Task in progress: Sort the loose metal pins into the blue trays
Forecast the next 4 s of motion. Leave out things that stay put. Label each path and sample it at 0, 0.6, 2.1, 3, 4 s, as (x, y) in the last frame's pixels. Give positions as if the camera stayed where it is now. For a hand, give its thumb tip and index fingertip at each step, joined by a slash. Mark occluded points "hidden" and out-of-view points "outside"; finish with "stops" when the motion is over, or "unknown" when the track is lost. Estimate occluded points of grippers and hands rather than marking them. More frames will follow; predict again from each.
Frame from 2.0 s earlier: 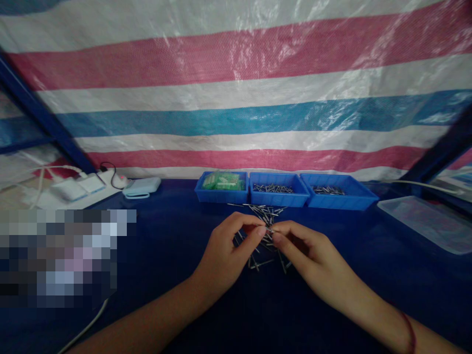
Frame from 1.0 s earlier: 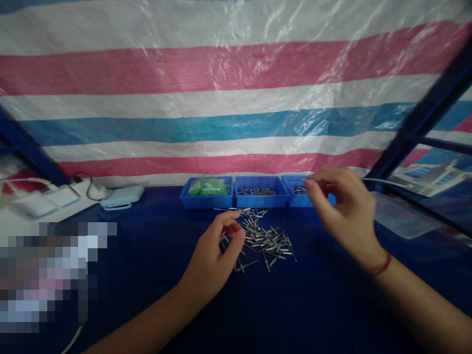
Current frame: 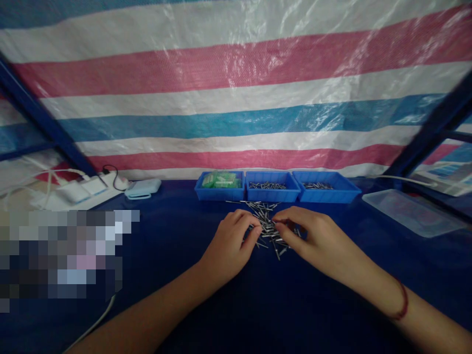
metal pin: (263, 240) (264, 225) (261, 225) hidden hidden
metal pin: hidden hidden hidden (262, 243) (263, 228)
left hand: (258, 228)/(261, 231) (265, 228)/(270, 230) (260, 227)/(264, 222) (257, 242)/(265, 239) (263, 231)/(265, 233)
right hand: (279, 226)/(271, 227) (267, 229)/(262, 226) (270, 226)/(266, 226) (305, 191)/(306, 187) (266, 229)/(265, 229)

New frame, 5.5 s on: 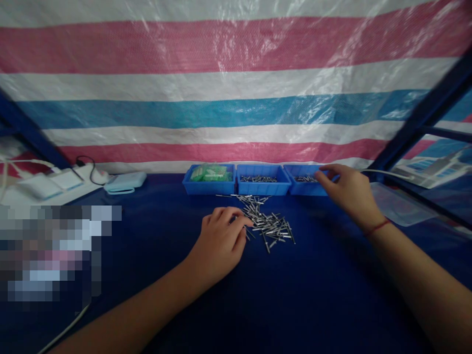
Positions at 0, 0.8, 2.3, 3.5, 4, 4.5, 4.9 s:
metal pin: (249, 231) (255, 225) (253, 220) (261, 212) (288, 181) hidden hidden
metal pin: hidden hidden (268, 253) (268, 253) (268, 253) (271, 255) (263, 245)
left hand: (243, 230)/(253, 227) (252, 223)/(257, 223) (247, 215)/(250, 219) (248, 216)/(254, 215) (256, 224)/(263, 218) (260, 248)/(267, 246) (255, 240)/(253, 244)
right hand: (318, 172)/(317, 172) (255, 225)/(261, 242) (253, 220)/(258, 238) (266, 216)/(263, 213) (297, 182)/(293, 182) (293, 185)/(295, 177) (268, 221)/(259, 223)

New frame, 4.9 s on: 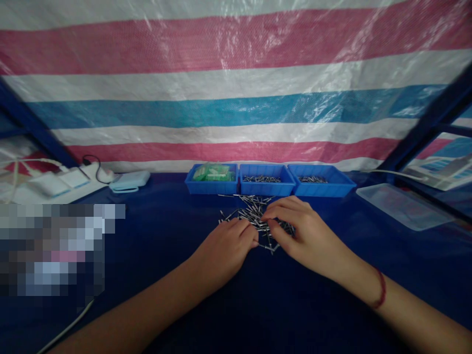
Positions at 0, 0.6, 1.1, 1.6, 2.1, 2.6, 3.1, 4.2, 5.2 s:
metal pin: (265, 247) (256, 223) (259, 225) (259, 221) (265, 212) (274, 201) hidden hidden hidden
left hand: (257, 241)/(255, 245) (257, 227)/(256, 209) (256, 222)/(258, 224) (254, 219)/(259, 218) (250, 216)/(255, 213) (253, 220)/(255, 208) (234, 216)/(243, 205) (248, 217)/(251, 223) (253, 222)/(257, 217)
right hand: (271, 222)/(261, 224) (259, 228)/(250, 234) (258, 229)/(248, 235) (260, 226)/(250, 228) (267, 216)/(265, 213) (282, 199)/(283, 205) (324, 172)/(318, 175) (259, 220)/(257, 221) (262, 219)/(259, 220)

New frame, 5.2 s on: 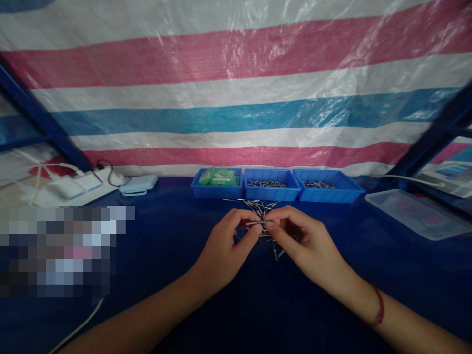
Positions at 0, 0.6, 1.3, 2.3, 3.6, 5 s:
metal pin: (260, 222) (287, 183) hidden hidden hidden hidden
metal pin: hidden hidden (234, 235) (260, 226) (260, 221) (263, 220)
left hand: (258, 227)/(261, 223) (249, 216)/(249, 207) (234, 236)/(238, 233) (261, 227)/(263, 231) (259, 224)/(253, 222) (258, 223)/(262, 227)
right hand: (266, 225)/(263, 225) (296, 192)/(292, 196) (289, 207)/(286, 205) (262, 231)/(261, 231) (267, 225)/(264, 233) (269, 223)/(264, 222)

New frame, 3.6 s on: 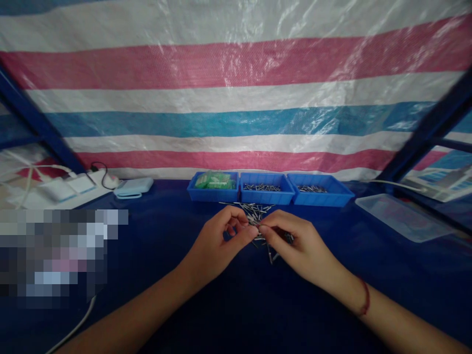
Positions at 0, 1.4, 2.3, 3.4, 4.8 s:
metal pin: hidden hidden hidden (225, 228) (255, 227)
left hand: (254, 227)/(249, 225) (254, 226)/(257, 230) (256, 230)/(257, 228) (215, 221)/(226, 221) (255, 230)/(258, 233)
right hand: (263, 228)/(259, 236) (264, 225)/(259, 225) (263, 226)/(261, 226) (310, 188)/(311, 181) (259, 230)/(255, 232)

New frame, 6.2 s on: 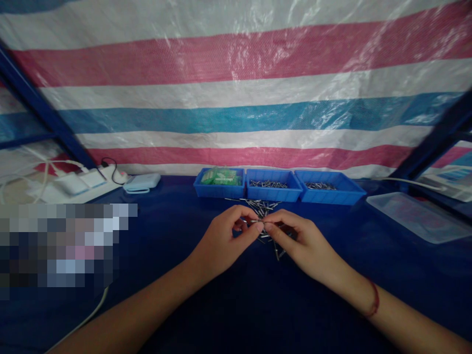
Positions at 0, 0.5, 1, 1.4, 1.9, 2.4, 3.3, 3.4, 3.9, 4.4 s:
metal pin: hidden (210, 272) (222, 265) (253, 238) (259, 229) (263, 222) (264, 225) (259, 225) (283, 188) hidden
left hand: (260, 225)/(259, 223) (229, 247)/(228, 240) (217, 265)/(218, 270) (251, 242)/(248, 249) (260, 230)/(260, 239) (265, 228)/(269, 234) (264, 230)/(265, 228) (261, 227)/(263, 224) (256, 224)/(252, 202) (250, 235)/(253, 235)
right hand: (265, 226)/(260, 231) (329, 179)/(332, 179) (283, 211)/(281, 196) (259, 247)/(254, 240) (264, 235)/(258, 233) (268, 229)/(264, 223) (267, 227)/(263, 227) (268, 226)/(264, 228) (296, 196)/(290, 199) (310, 187)/(308, 183)

